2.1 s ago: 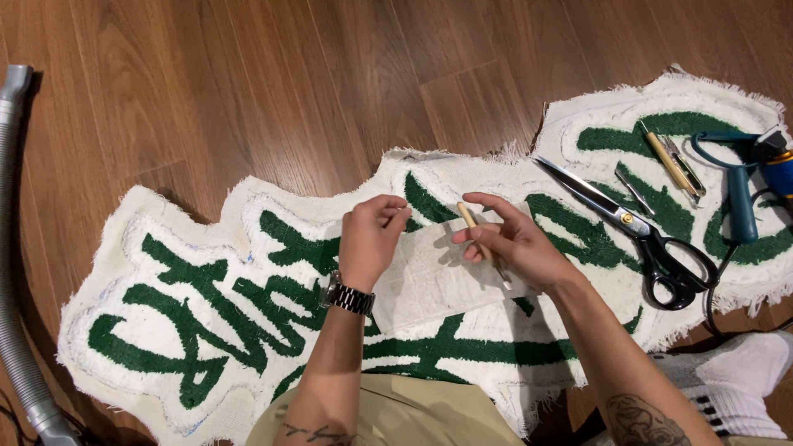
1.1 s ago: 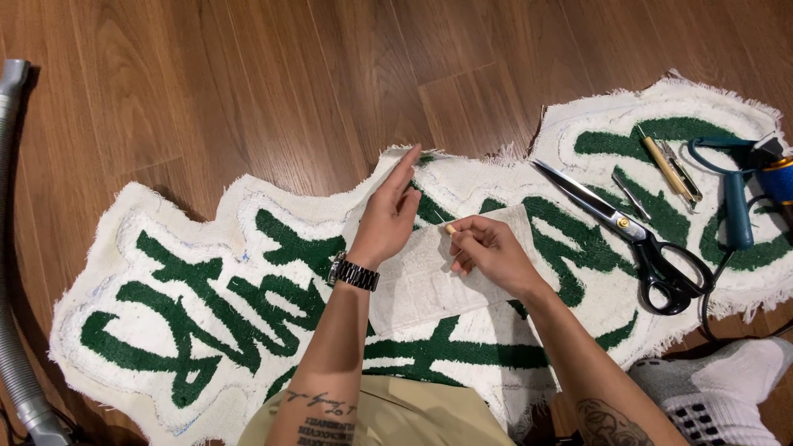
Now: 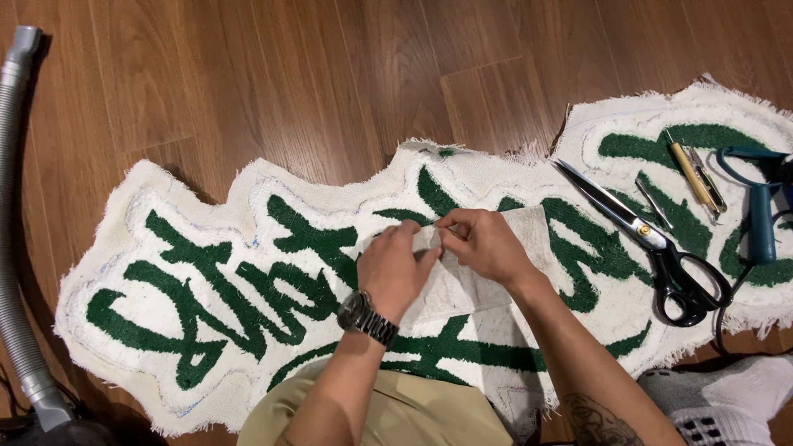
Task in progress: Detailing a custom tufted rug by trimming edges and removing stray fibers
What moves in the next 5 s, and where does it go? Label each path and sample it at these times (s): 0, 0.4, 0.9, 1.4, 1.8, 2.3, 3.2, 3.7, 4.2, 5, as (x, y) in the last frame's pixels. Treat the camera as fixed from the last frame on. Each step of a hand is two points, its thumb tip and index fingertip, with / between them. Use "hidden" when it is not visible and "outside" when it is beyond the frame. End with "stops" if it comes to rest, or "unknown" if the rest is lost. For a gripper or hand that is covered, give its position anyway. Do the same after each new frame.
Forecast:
left hand: (433, 256)/(416, 234) (443, 274)/(420, 228) (445, 271)/(417, 225) (432, 247)/(421, 225) (421, 230)/(416, 229) (422, 230)/(416, 220) (421, 229)/(414, 214) (422, 230)/(414, 217) (419, 227)/(413, 216) (410, 210)/(412, 214)
right hand: (442, 239)/(438, 237) (440, 234)/(437, 235) (439, 232)/(434, 231) (447, 226)/(438, 217) (437, 230)/(438, 230) (439, 232)/(438, 235) (433, 231)/(433, 227) stops

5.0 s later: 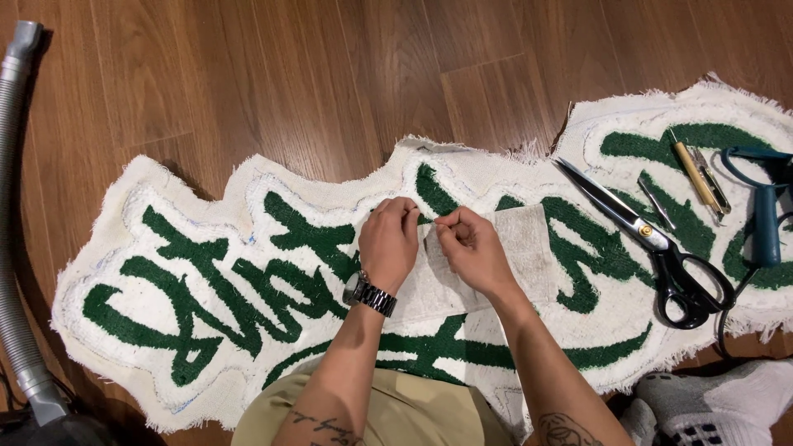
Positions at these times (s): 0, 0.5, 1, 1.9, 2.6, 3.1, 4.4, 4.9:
left hand: (412, 209)/(414, 213) (410, 206)/(413, 192) (411, 212)/(416, 198) (417, 215)/(418, 214) (402, 199)/(406, 183) (412, 217)/(415, 206) (401, 187)/(410, 170) (411, 220)/(416, 205)

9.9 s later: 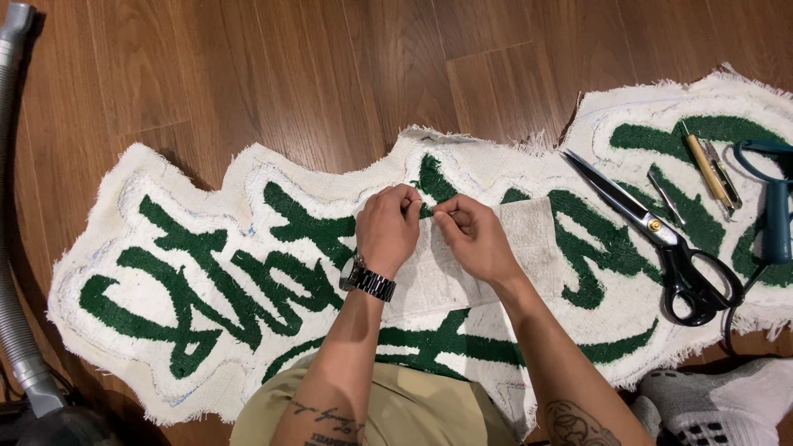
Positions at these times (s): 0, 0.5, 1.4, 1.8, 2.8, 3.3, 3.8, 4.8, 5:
left hand: (415, 207)/(417, 209) (420, 212)/(421, 210) (402, 196)/(406, 199) (406, 209)/(413, 198) (420, 217)/(416, 208) (411, 205)/(414, 210) (409, 192)/(421, 177) (409, 218)/(413, 204) (411, 219)/(413, 206)

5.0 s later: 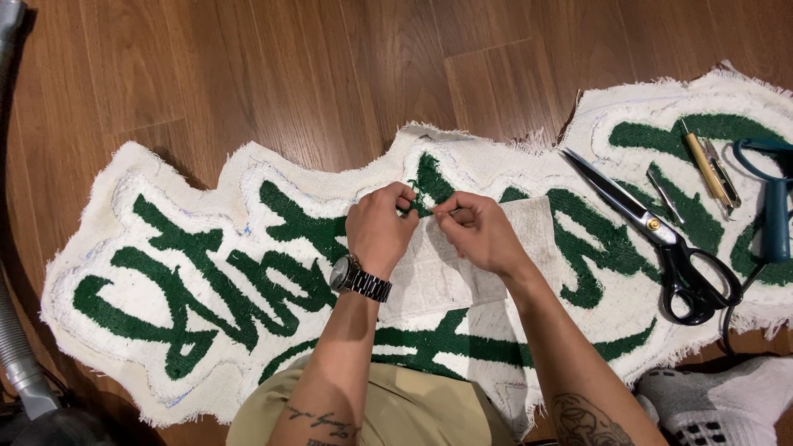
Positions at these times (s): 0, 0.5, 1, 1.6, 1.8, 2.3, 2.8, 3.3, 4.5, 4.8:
wooden-handled needle tool: (455, 212) (452, 212) (454, 207) (449, 212) (449, 208) (445, 187) (455, 210) (450, 228) stops
clump of loose green yarn fibers: (413, 183) (413, 183) (413, 183) (413, 183) (413, 183) (428, 170) (441, 171) stops
left hand: (410, 217)/(411, 204) (416, 219)/(411, 208) (414, 208)/(416, 209) (405, 183)/(414, 165) (392, 183)/(401, 168) (400, 209)/(400, 183) (421, 225)/(414, 219) (423, 225)/(412, 200) stops
right hand: (439, 218)/(435, 217) (437, 218)/(431, 217) (439, 213)/(431, 210) (438, 219)/(433, 221) (437, 210)/(433, 204) (431, 187)/(430, 184) (447, 213)/(445, 206) (440, 227)/(437, 228) stops

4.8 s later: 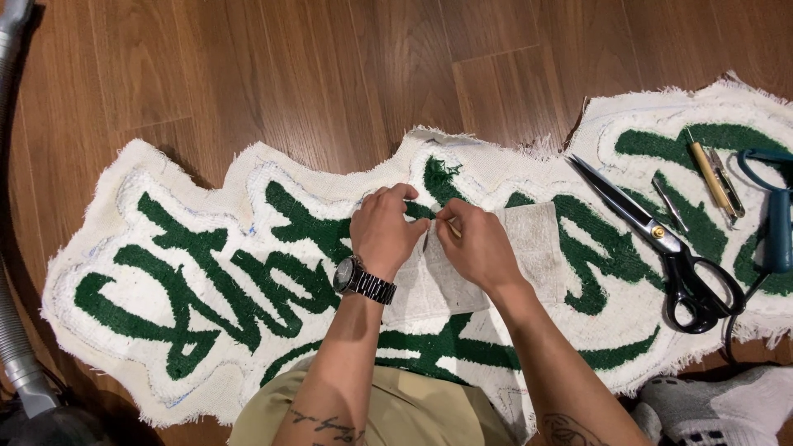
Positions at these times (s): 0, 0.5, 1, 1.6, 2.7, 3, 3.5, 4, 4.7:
wooden-handled needle tool: (454, 229) (454, 229) (453, 227) (454, 223) (463, 217) (461, 217) stops
left hand: (426, 226)/(414, 200) (425, 225)/(413, 200) (424, 225)/(412, 199) (424, 226)/(411, 200) (422, 213)/(425, 206) (418, 207)/(419, 209) (415, 204)/(416, 207) (413, 213)/(420, 198) (417, 203)/(417, 207)

